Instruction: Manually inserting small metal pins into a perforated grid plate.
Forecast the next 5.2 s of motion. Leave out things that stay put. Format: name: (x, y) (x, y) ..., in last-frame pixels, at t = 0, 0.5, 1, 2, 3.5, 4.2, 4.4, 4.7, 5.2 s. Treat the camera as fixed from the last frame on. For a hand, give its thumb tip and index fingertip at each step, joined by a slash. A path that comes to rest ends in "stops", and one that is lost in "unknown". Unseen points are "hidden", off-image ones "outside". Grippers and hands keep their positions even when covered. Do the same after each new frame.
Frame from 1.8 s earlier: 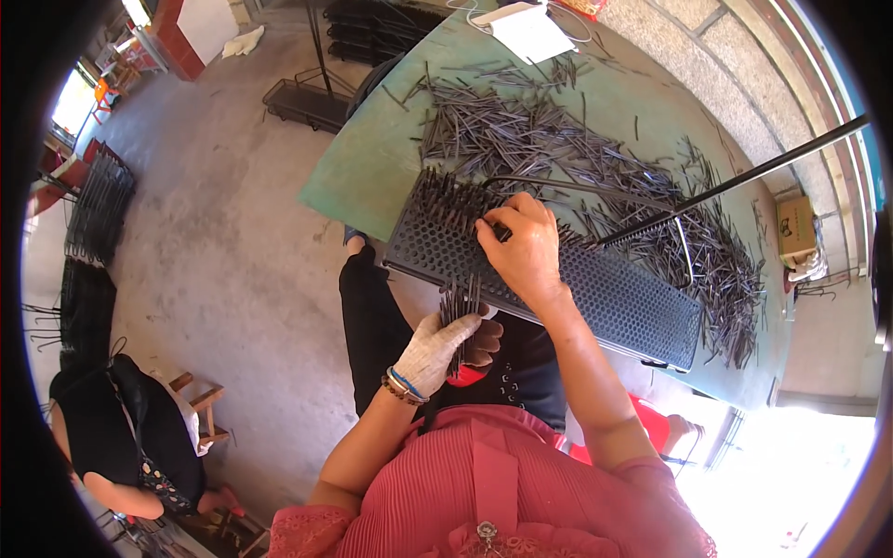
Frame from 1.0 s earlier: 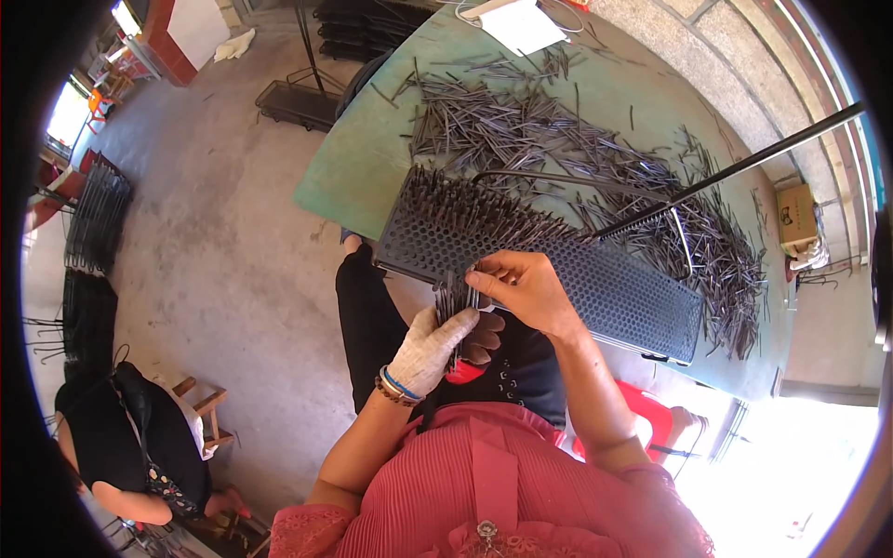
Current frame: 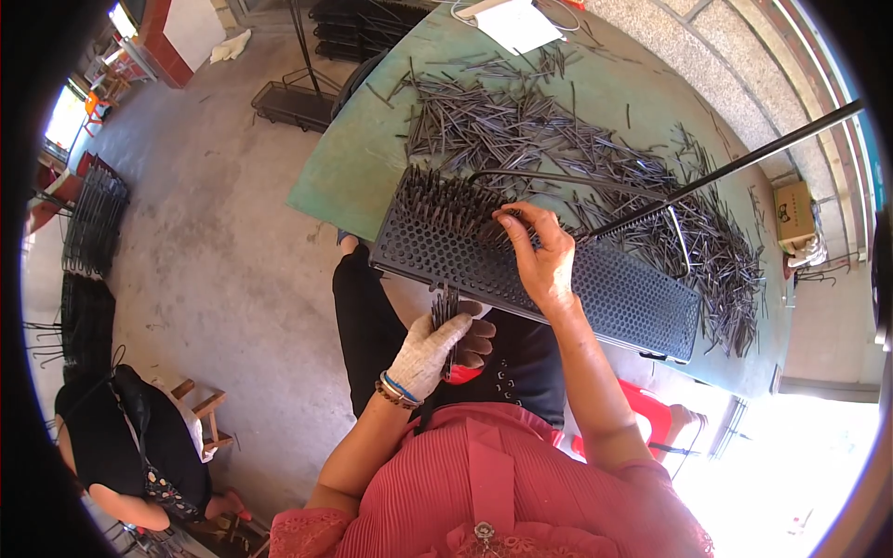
bundle of thin dark metal pins: hidden hidden hidden (454, 310) (463, 303) (453, 303) (454, 301) (475, 305) (470, 306)
right hand: (505, 221)/(508, 208) (508, 223)/(509, 209) (509, 223)/(513, 210) (490, 233)/(493, 220) (481, 228)/(487, 213) (481, 237)/(486, 223) (500, 239)/(504, 223) (492, 286)/(490, 283) (523, 227)/(531, 216)

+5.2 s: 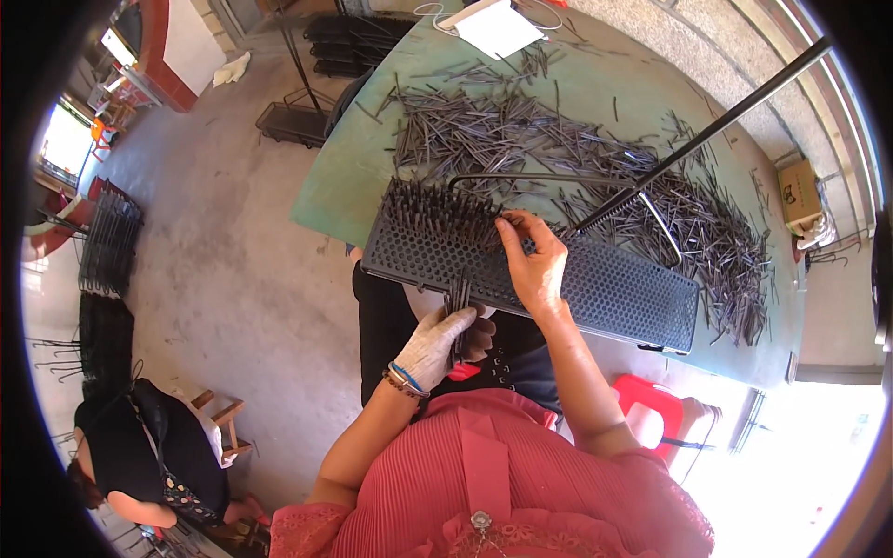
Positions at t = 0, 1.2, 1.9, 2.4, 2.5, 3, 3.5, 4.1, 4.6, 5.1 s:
bundle of thin dark metal pins: (458, 304) (463, 310) (475, 305) (482, 307) (482, 307) (481, 311) (484, 309) (484, 308) (488, 308) (488, 301)
left hand: (471, 310)/(482, 315) (473, 315)/(485, 315) (486, 311)/(500, 314) (488, 312)/(501, 317) (489, 313)/(500, 318) (491, 317)/(499, 318) (492, 319)/(498, 319) (491, 321)/(495, 320) (494, 323)/(498, 321) (492, 315)/(500, 312)
right hand: (501, 226)/(509, 215) (486, 237)/(490, 224) (512, 268)/(509, 266) (527, 220)/(531, 207) (526, 221)/(532, 208) (522, 222)/(528, 209) (522, 224)/(529, 214) (520, 224)/(531, 217) (513, 236)/(517, 221) (501, 278)/(501, 270)

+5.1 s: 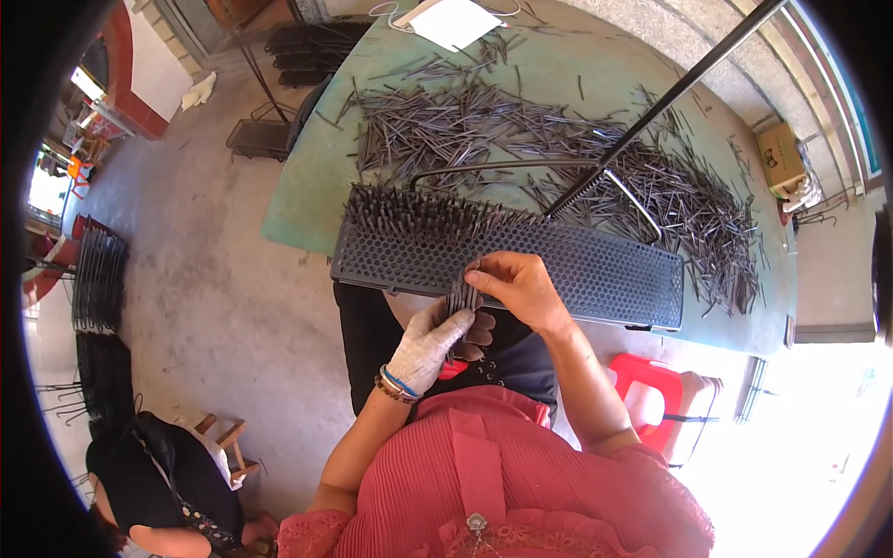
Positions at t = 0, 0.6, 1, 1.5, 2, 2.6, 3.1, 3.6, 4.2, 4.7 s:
bundle of thin dark metal pins: (462, 299) (454, 307) (452, 308) (468, 304) (477, 294) (486, 291) (483, 293) (459, 302) stops
left hand: (466, 312)/(476, 307) (463, 314)/(474, 311) (459, 313)/(472, 309) (472, 312)/(485, 311) (479, 306)/(496, 303) (485, 309)/(498, 308) (484, 308)/(493, 312) (467, 313)/(480, 317) (474, 318)/(486, 322) (473, 319)/(484, 321)
right hand: (473, 273)/(473, 265) (501, 213)/(502, 202) (493, 217)/(493, 205) (502, 223)/(500, 204) (482, 279)/(479, 274) (493, 276)/(487, 275) (496, 281)/(491, 277) (541, 225)/(541, 214) (524, 211)/(525, 199) (510, 216)/(514, 203)

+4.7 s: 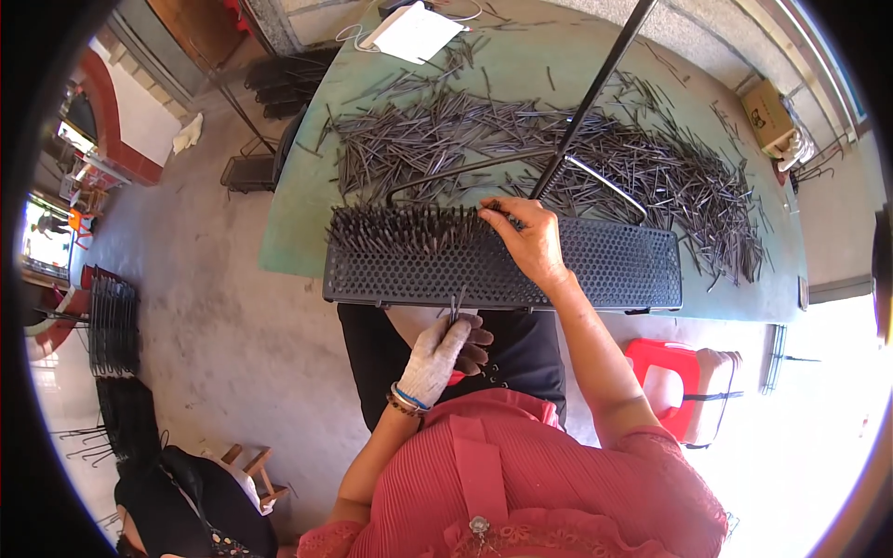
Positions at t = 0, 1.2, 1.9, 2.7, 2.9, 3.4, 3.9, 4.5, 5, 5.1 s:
bundle of thin dark metal pins: (455, 308) (460, 310) (474, 299) (472, 303) (471, 304) (469, 306) (471, 303) (469, 302) (482, 278) hidden
left hand: (463, 323)/(476, 324) (464, 314)/(481, 319) (480, 309)/(493, 310) (463, 310)/(471, 321) (464, 311)/(470, 311) (476, 319)/(490, 319) (476, 321)/(491, 318) (473, 321)/(489, 317) (472, 313)/(481, 305) (446, 303)/(445, 288)
right hand: (485, 217)/(487, 204) (487, 225)/(493, 208) (508, 244)/(503, 240) (461, 220)/(468, 211) (454, 225)/(461, 214) (481, 218)/(484, 204) (479, 226)/(482, 214) (476, 235)/(474, 220) (497, 256)/(494, 245) (519, 227)/(521, 214)

